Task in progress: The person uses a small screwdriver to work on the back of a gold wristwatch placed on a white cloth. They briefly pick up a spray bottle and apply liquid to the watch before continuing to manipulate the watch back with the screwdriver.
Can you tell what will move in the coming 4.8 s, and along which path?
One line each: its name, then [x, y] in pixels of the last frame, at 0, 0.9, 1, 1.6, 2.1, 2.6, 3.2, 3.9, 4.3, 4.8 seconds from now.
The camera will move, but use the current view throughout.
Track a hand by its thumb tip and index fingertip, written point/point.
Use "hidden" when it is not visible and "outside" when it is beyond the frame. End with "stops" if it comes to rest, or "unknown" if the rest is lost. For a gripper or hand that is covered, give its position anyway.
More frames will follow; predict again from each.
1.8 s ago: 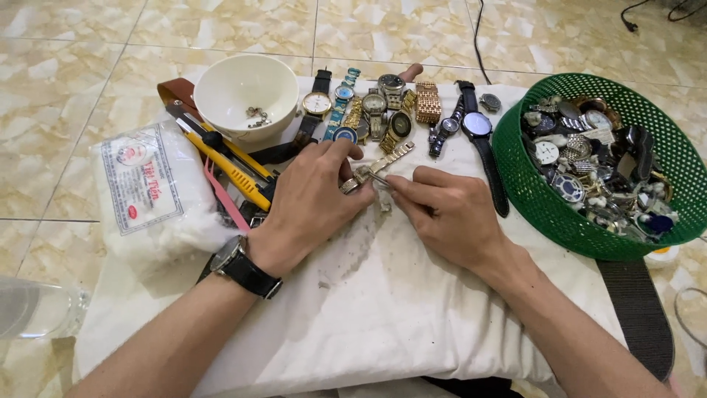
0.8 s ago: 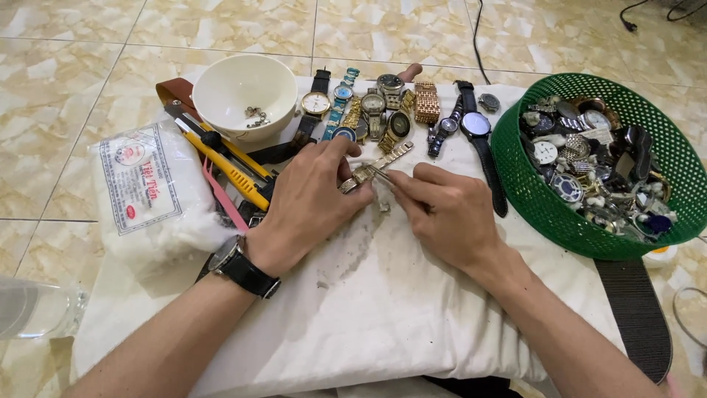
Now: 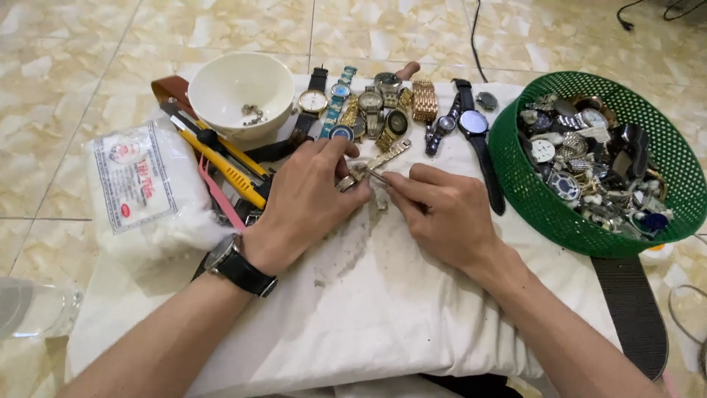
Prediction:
left hand: [366, 184]/[354, 159] [366, 181]/[347, 174] [365, 180]/[348, 173] [369, 182]/[355, 168] [369, 182]/[352, 166] [367, 182]/[346, 175] stops

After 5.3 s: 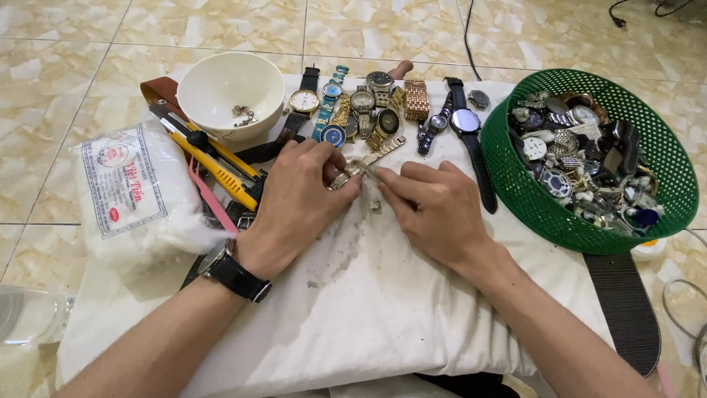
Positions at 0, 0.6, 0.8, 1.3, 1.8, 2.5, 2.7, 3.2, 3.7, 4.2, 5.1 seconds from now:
metal tweezers: [373, 174] [376, 170] [375, 171] [374, 175] [368, 177] [380, 182] [379, 179] [378, 183] [380, 184] [382, 184] [390, 183]
left hand: [361, 178]/[341, 172] [363, 177]/[343, 172] [362, 178]/[342, 172] [358, 185]/[338, 172] [361, 183]/[342, 171] [358, 183]/[343, 171] [360, 182]/[343, 171] [363, 182]/[344, 172] [360, 167]/[344, 172] [359, 167]/[344, 170] [362, 175]/[363, 168]
right hand: [379, 176]/[381, 192] [383, 174]/[380, 186] [385, 175]/[380, 188] [383, 178]/[381, 192] [376, 180]/[380, 195] [395, 187]/[395, 201] [391, 185]/[390, 198] [392, 190]/[392, 203] [393, 190]/[391, 193] [397, 192]/[387, 183] [402, 190]/[390, 181]

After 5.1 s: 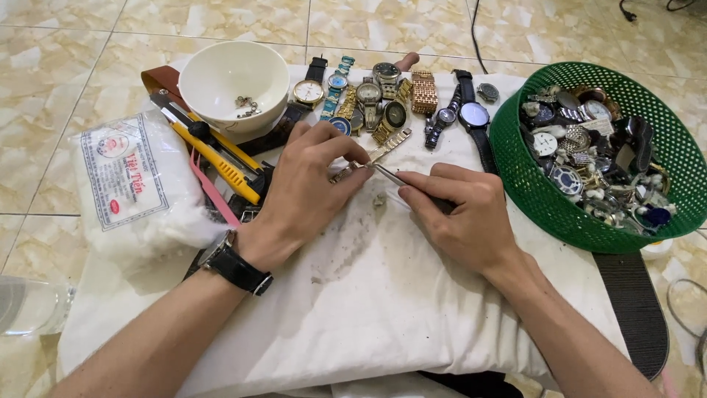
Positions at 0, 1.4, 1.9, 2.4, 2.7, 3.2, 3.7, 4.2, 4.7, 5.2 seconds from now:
metal tweezers: [394, 178] [388, 175] [385, 175] [385, 174] [385, 174] [387, 175] [383, 180] [391, 175] [406, 165] [404, 162]
left hand: [365, 170]/[366, 163] [363, 174]/[352, 165] [358, 175]/[352, 164] [358, 174]/[353, 164] [357, 172]/[351, 165] [356, 173]/[352, 165] [357, 174]/[353, 166] [360, 174]/[368, 144] [369, 150]/[364, 162] [361, 153]/[360, 161]
right hand: [406, 185]/[395, 176] [402, 181]/[392, 184] [399, 181]/[391, 188] [402, 183]/[392, 184] [401, 183]/[393, 189] [399, 179]/[393, 191] [397, 189]/[388, 193] [405, 182]/[391, 175] [421, 178]/[411, 169] [417, 176]/[407, 167]

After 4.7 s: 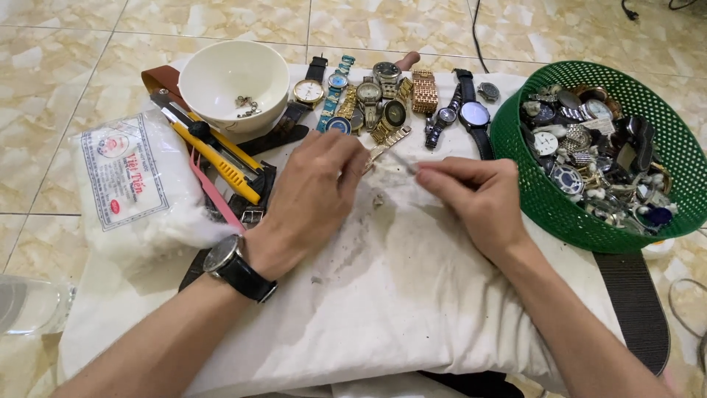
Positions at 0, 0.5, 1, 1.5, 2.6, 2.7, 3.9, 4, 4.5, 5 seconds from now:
metal tweezers: [407, 165] [405, 162] [400, 165] [347, 170] [224, 219] [221, 218] [180, 173] [167, 177] [68, 151] outside
small white cotton wad: hidden hidden hidden hidden hidden hidden [95, 168] [91, 185] [49, 158] [3, 170]
left hand: [369, 150]/[365, 162] [362, 153]/[361, 161] [335, 148]/[351, 139] [206, 226]/[197, 176] [198, 229]/[192, 204] [198, 229]/[191, 205] [97, 165]/[103, 152] [80, 160]/[101, 167] [24, 168]/[33, 150] outside/[13, 170]
right hand: [421, 178]/[412, 169] [418, 176]/[407, 167] [414, 182]/[405, 169] [364, 190]/[348, 166] [237, 228]/[231, 223] [235, 226]/[227, 224] [192, 176]/[196, 199] [181, 185]/[190, 194] [87, 156]/[107, 160] [17, 158]/[37, 164]

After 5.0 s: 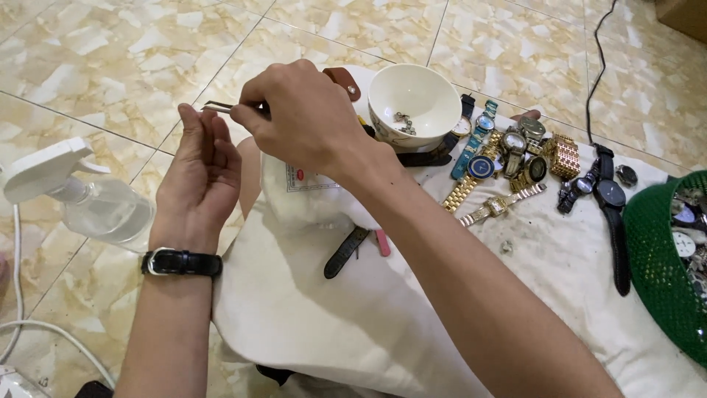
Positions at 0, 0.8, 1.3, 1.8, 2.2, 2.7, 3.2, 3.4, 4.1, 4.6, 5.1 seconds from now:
metal tweezers: [226, 107] [210, 122] [205, 125] [197, 125] [193, 131] [179, 142] [149, 133] [149, 133] [150, 135] [139, 140] [125, 139]
small white cotton wad: [200, 112] [189, 126] [184, 127] [178, 129] [174, 134] [163, 145] [130, 135] [130, 133] [132, 137] [120, 142] [105, 143]
clear spray bottle with white trigger: [99, 207] [99, 207] [99, 207] [99, 207] [99, 207] [99, 207] [98, 193] [96, 194] [96, 193] [94, 192] [90, 191]
left hand: [183, 109]/[203, 114] [179, 132]/[195, 119] [175, 133]/[196, 112] [171, 134]/[195, 107] [171, 144]/[185, 133] [133, 164]/[28, 191] [127, 161]/[60, 175] [128, 165]/[62, 175] stops
right hand: [244, 111]/[248, 119] [233, 123]/[236, 134] [228, 125]/[238, 139] [216, 125]/[232, 134] [215, 132]/[230, 147] [200, 144]/[209, 154] [169, 136]/[185, 147] [169, 136]/[182, 147] [171, 136]/[181, 149] [164, 141]/[180, 156] [150, 141]/[165, 153]

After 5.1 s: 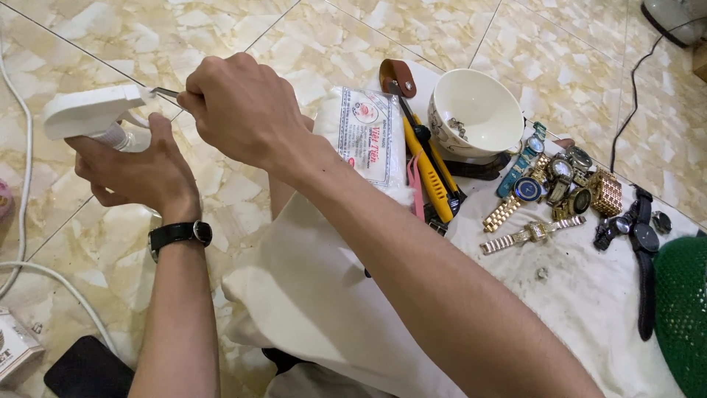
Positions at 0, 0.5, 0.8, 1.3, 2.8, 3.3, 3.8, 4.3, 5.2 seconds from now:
metal tweezers: [170, 93] [176, 99] [209, 84] [498, 178] [524, 243] [523, 260] [527, 258] [535, 252] [536, 260]
gold square-faced wristwatch: [538, 231] [538, 231] [538, 231] [538, 231] [548, 231] [563, 237] [562, 238] [561, 238] [568, 242]
small white cotton wad: [149, 93] [157, 98] [184, 81] [468, 159] [511, 230] [514, 244] [515, 243] [522, 238] hidden
clear spray bottle with white trigger: [120, 140] [121, 142] [246, 211] stops
left hand: [155, 122]/[87, 117] [154, 122]/[83, 117] [75, 165]/[23, 182] [413, 175]/[421, 161] [478, 238]/[470, 226] [493, 244]/[482, 233] [495, 245]/[482, 235] [492, 245]/[482, 231] [488, 247]/[484, 232]
right hand: [194, 99]/[206, 114] [200, 103]/[212, 122] [231, 99]/[246, 117] [509, 194]/[503, 180] [528, 257]/[527, 244] [528, 269]/[521, 261] [535, 275]/[531, 263] [541, 269]/[540, 257] [540, 273]/[536, 259]

